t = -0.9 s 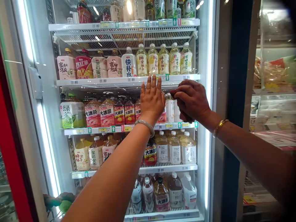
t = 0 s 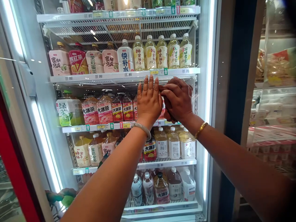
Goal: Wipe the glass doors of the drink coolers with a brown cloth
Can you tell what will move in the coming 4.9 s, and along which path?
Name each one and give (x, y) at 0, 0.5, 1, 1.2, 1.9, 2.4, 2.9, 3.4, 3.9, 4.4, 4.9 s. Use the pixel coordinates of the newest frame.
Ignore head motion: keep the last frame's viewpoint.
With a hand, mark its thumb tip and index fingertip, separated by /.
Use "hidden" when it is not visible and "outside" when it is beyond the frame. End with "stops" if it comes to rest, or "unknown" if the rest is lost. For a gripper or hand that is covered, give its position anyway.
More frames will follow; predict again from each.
brown cloth: (173, 102) (171, 108) (170, 110) (178, 110) (170, 107) (172, 111) (171, 112) (173, 114) (168, 114) (164, 110) (158, 112)
left hand: (159, 93)/(157, 78) (157, 99)/(157, 84) (157, 104)/(156, 89) (159, 106)/(157, 90) (158, 108)/(157, 92) (158, 109)/(157, 94) (157, 112)/(156, 96) (158, 112)/(156, 97) (156, 114)/(155, 99) (151, 114)/(147, 99) (147, 117)/(144, 102)
right hand: (162, 96)/(160, 93) (162, 106)/(161, 101) (162, 108)/(159, 102) (170, 106)/(169, 101) (161, 105)/(158, 100) (163, 109)/(161, 105) (162, 110)/(160, 106) (164, 110)/(162, 106) (160, 111)/(158, 107) (156, 108)/(154, 104) (148, 109)/(147, 104)

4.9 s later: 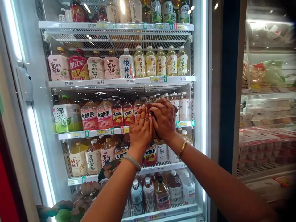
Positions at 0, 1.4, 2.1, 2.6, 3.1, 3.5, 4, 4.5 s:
brown cloth: (161, 117) (159, 140) (147, 145) (142, 151) (146, 150) (142, 153) (143, 156) (140, 159)
left hand: (150, 122)/(148, 108) (140, 136)/(138, 123) (134, 151)/(132, 140) (131, 157)/(129, 145) (129, 158)/(127, 145) stops
right hand: (152, 114)/(151, 109) (152, 140)/(149, 135) (140, 148)/(137, 143) (134, 156)/(131, 151) (140, 155)/(137, 150) (142, 157)/(141, 153) (137, 166)/(134, 158) (134, 169)/(131, 162)

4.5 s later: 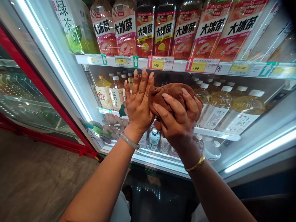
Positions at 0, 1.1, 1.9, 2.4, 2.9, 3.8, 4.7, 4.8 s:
brown cloth: (172, 104) (185, 107) (171, 105) (173, 109) (187, 116) (215, 114) (253, 114) (239, 117)
left hand: (154, 100)/(153, 75) (161, 111)/(160, 91) (147, 108)/(145, 88) (147, 112)/(145, 93) (152, 112)/(150, 93) (180, 115)/(186, 92) (202, 115)/(212, 89) (206, 116)/(209, 92)
right hand: (160, 115)/(157, 104) (175, 120)/(174, 110) (160, 118)/(159, 108) (161, 121)/(161, 112) (177, 127)/(177, 119) (202, 127)/(201, 115) (239, 128)/(233, 113) (227, 127)/(223, 117)

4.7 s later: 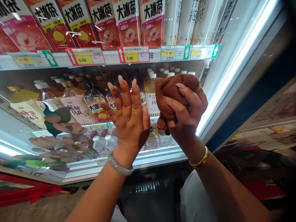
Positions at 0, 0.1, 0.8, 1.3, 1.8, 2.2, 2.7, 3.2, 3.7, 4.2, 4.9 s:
brown cloth: (176, 97) (169, 103) (177, 103) (181, 101) (189, 99) (181, 107) (179, 106) (184, 103) (185, 101) (186, 102) (208, 96)
left hand: (143, 109)/(136, 81) (147, 109)/(140, 84) (154, 109)/(149, 82) (155, 108)/(153, 80) (154, 109)/(153, 82) (161, 109)/(160, 83) (160, 108)/(160, 81) (159, 108)/(159, 83) (159, 108)/(160, 82) (163, 106)/(164, 81) (171, 112)/(176, 88)
right hand: (169, 113)/(164, 100) (162, 115)/(159, 106) (171, 113)/(167, 108) (175, 112)/(174, 105) (175, 113)/(174, 106) (174, 113)/(172, 107) (173, 114)/(172, 107) (178, 112)/(178, 106) (178, 111)/(178, 105) (179, 111)/(180, 105) (196, 104)/(197, 96)

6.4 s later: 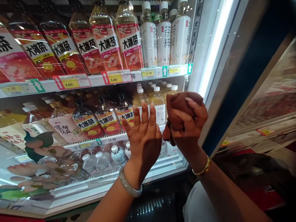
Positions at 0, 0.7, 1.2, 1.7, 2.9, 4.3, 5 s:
brown cloth: (183, 112) (168, 120) (170, 119) (163, 122) (152, 129) (121, 140) (113, 138)
left hand: (154, 127)/(153, 106) (154, 127)/(150, 107) (152, 128)/(149, 108) (144, 131)/(138, 113) (135, 134)/(126, 117) (109, 143)/(93, 127) (98, 146)/(78, 131)
right hand: (172, 120)/(171, 114) (161, 129)/(161, 123) (163, 128)/(160, 122) (158, 131)/(156, 126) (146, 137)/(142, 136) (116, 152)/(108, 149) (107, 151)/(101, 148)

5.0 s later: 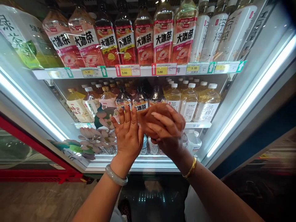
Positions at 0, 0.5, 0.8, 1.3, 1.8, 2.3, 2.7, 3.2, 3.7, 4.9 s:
brown cloth: (158, 120) (151, 119) (146, 126) (152, 120) (154, 121) (159, 123) (172, 118) (180, 117) (177, 120) (167, 127)
left hand: (139, 126)/(134, 108) (134, 127)/(128, 111) (131, 127)/(124, 110) (134, 126)/(125, 110) (135, 129)/(126, 113) (139, 133)/(133, 118) (143, 131)/(135, 117) (149, 132)/(143, 118) (152, 132)/(148, 118) (159, 130)/(153, 114)
right hand: (152, 130)/(149, 126) (146, 130)/(143, 127) (139, 135)/(132, 131) (143, 133)/(142, 123) (147, 133)/(145, 127) (151, 134)/(149, 129) (162, 128)/(161, 123) (170, 125)/(168, 121) (165, 130)/(165, 126) (163, 135)/(160, 134)

